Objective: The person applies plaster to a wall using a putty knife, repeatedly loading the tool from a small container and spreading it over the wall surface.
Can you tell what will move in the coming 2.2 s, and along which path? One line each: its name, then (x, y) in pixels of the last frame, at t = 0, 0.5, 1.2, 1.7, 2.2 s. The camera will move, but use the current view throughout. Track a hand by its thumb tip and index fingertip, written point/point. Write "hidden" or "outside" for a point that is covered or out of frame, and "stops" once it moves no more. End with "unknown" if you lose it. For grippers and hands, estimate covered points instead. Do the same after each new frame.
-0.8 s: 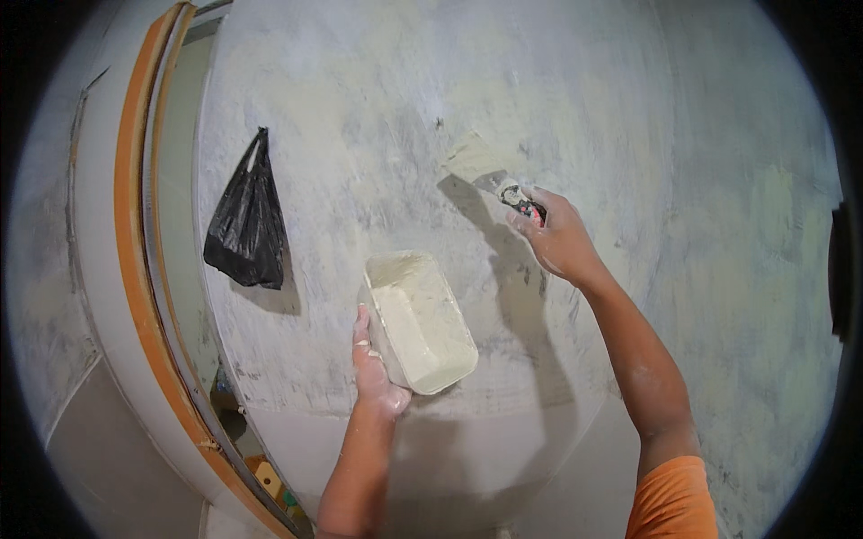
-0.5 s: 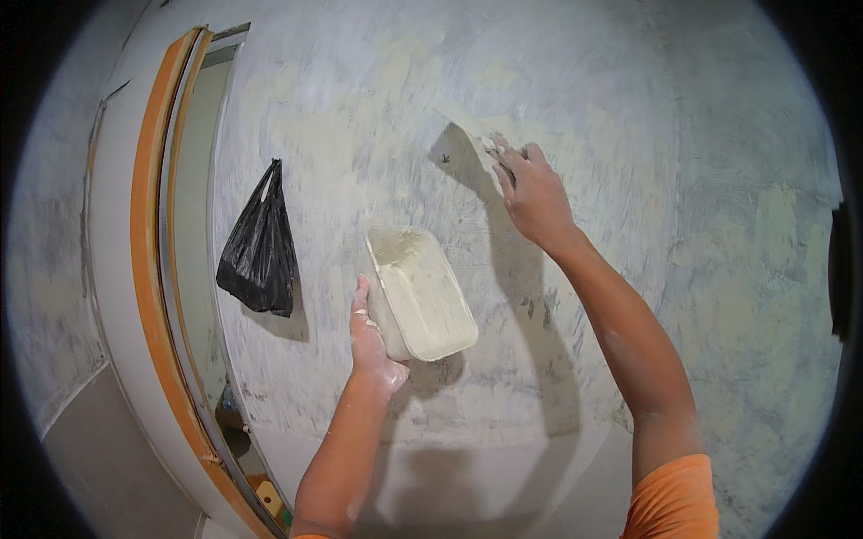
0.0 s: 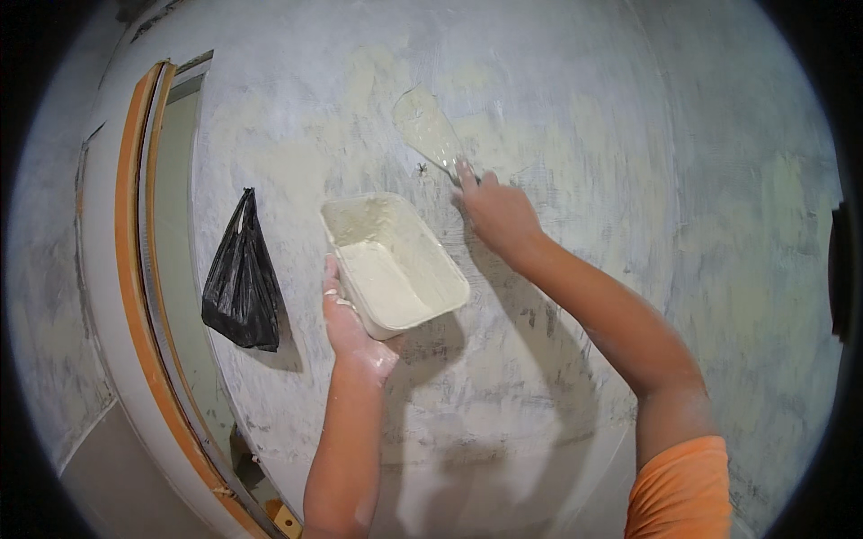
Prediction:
white plastic plaster container: (392, 264) (384, 271) (359, 274) (340, 287) (324, 306)
putty knife: (448, 156) (445, 138) (481, 200) (416, 110) (412, 209)
left hand: (335, 263)/(372, 242) (323, 269)/(360, 249) (297, 274)/(334, 249) (280, 292)/(315, 263) (264, 315)/(298, 287)
right hand: (462, 198)/(466, 163) (483, 163)/(480, 145) (524, 240)/(514, 218) (428, 147)/(431, 143) (435, 262)/(437, 233)

